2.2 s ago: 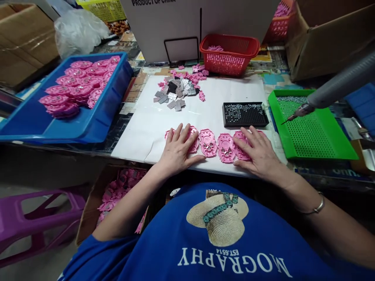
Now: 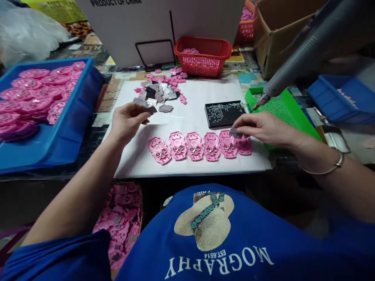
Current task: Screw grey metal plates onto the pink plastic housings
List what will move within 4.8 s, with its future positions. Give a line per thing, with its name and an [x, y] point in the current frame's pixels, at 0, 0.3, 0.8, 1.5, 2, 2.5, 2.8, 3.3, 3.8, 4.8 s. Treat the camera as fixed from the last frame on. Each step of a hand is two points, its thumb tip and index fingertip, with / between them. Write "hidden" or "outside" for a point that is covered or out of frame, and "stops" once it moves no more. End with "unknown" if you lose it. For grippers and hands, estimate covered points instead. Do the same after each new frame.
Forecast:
grey metal plate: [236, 133] [244, 144] hidden hidden hidden hidden hidden hidden hidden hidden
grey metal plate: [150, 111] [177, 121] [227, 143] [238, 143] [228, 150] stops
grey metal plate: hidden hidden hidden hidden hidden [159, 104] [169, 101] [207, 129] [212, 149] [213, 152]
grey metal plate: hidden hidden hidden hidden hidden hidden [161, 105] [175, 118] [183, 132] [195, 152]
left hand: [155, 110]/[148, 111] [182, 125]/[178, 122] [220, 146]/[224, 144] [188, 107]/[186, 102] [170, 112]/[167, 110] [155, 97]/[156, 106] [169, 100]/[164, 114] [179, 117]/[178, 124] [185, 133]/[180, 128] [198, 148]/[200, 149]
right hand: [234, 130]/[232, 132] [243, 141]/[243, 143] [240, 140]/[235, 141] [239, 145]/[233, 142] [230, 155]/[226, 151] [195, 121]/[192, 123] [168, 113]/[166, 105] [205, 128]/[200, 124] [217, 149]/[213, 148] [216, 146]/[215, 144]

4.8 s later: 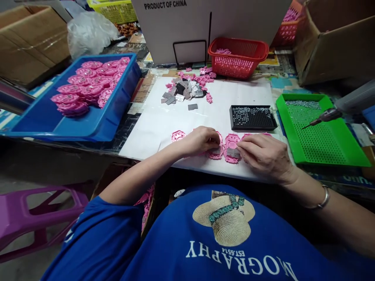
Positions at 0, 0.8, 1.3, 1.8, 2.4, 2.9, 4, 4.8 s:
grey electric screwdriver: [354, 101] [354, 101] [354, 101] [354, 101] [354, 101] [354, 101] outside outside
pink plastic housing: [271, 148] [271, 148] [271, 148] [271, 148] [271, 148] [271, 148] [279, 147] [293, 149]
grey metal plate: hidden hidden hidden [266, 153] [266, 153] hidden [276, 152] [286, 159]
grey metal plate: [193, 107] hidden hidden [183, 119] [180, 142] [181, 145] stops
grey metal plate: hidden hidden hidden [199, 92] [203, 123] [200, 132] [199, 141] [199, 141]
right hand: [238, 147]/[237, 146] [231, 128]/[229, 128] [202, 95]/[201, 95] [204, 87]/[201, 88] [204, 127]/[199, 123] [200, 131]/[196, 132] [350, 64]/[343, 46] outside

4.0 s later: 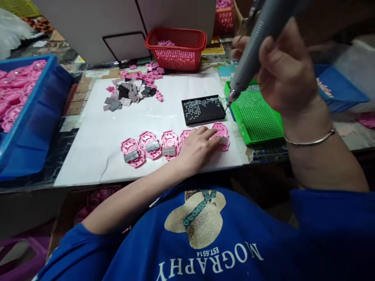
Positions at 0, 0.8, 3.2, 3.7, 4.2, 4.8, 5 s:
grey electric screwdriver: [261, 41] [361, 25] [286, 97] [282, 98] [280, 99] [285, 95] [296, 83]
pink plastic housing: [221, 137] [229, 139] stops
grey metal plate: [224, 141] [235, 145] [233, 144] stops
left hand: [217, 144]/[220, 141] [228, 148]/[232, 147] [230, 149]/[230, 147] stops
right hand: [246, 47]/[239, 29] [293, 51]/[298, 44] [312, 65]/[277, 84] [263, 100]/[267, 86] [257, 106]/[262, 90] [247, 115]/[254, 104] [256, 105]/[259, 86]

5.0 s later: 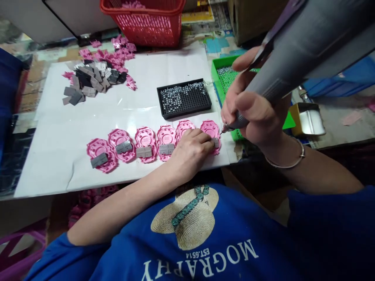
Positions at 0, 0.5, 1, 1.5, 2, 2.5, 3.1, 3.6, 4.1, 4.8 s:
grey electric screwdriver: [293, 59] outside outside outside outside hidden [316, 86] [338, 58] outside outside
pink plastic housing: [211, 137] [220, 139] stops
grey metal plate: [215, 143] [224, 145] stops
left hand: [215, 148]/[214, 147] [218, 150]/[224, 146] [214, 152]/[222, 148] [215, 151]/[223, 146] [215, 149]/[222, 146] [211, 145]/[227, 122] [213, 144]/[224, 124] [213, 145]/[225, 123] [213, 148]/[218, 145] [213, 147]/[220, 141]
right hand: [233, 98]/[239, 66] outside [243, 20]/[250, 11] [242, 25]/[250, 19] outside [274, 106]/[279, 68] [240, 131]/[252, 95] [245, 123]/[250, 90] [249, 2]/[261, 1] [247, 17]/[261, 15]

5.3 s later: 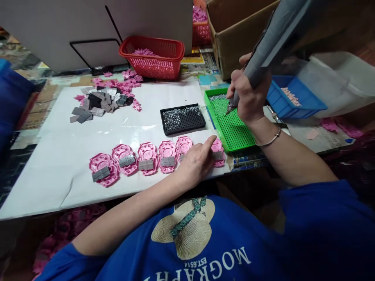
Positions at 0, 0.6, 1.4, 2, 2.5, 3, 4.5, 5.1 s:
grey electric screwdriver: [268, 47] [261, 46] [273, 68] [270, 106] [270, 109] [272, 103] [269, 42] [267, 47]
left hand: [212, 158]/[215, 138] [211, 159]/[217, 138] [212, 158]/[214, 130] [212, 158]/[216, 131] [212, 156]/[217, 137] [212, 157]/[218, 136] [214, 166]/[220, 158] [215, 167]/[219, 159]
right hand: [232, 68]/[243, 61] [229, 72]/[238, 69] [245, 69]/[249, 63] [229, 134]/[232, 117] [221, 143]/[223, 123] [220, 143]/[220, 126] [235, 68]/[244, 61] [233, 71]/[242, 69]

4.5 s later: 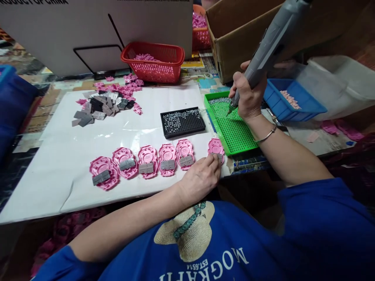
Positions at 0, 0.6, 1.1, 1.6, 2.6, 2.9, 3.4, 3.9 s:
grey electric screwdriver: [267, 48] [264, 53] [265, 53] [274, 43] [250, 103] [248, 104] [265, 99] [283, 60]
pink plastic housing: [185, 155] [185, 155] [185, 155] [185, 155] [185, 155] [185, 155] [183, 152] [198, 157]
grey metal plate: [186, 161] [186, 161] [186, 161] [186, 161] [186, 161] [186, 161] [194, 162] [202, 163]
left hand: [214, 170]/[219, 161] [215, 170]/[219, 162] [215, 170]/[220, 161] [214, 171]/[221, 161] [216, 173]/[221, 163] [216, 173]/[221, 163] [192, 164]/[194, 158] [196, 168]/[197, 165]
right hand: [233, 73]/[243, 66] [232, 76]/[240, 74] [232, 77]/[240, 77] [243, 61]/[252, 60] [214, 130]/[219, 112] [210, 138]/[212, 123] [245, 97]/[247, 86] [251, 72]/[259, 66]

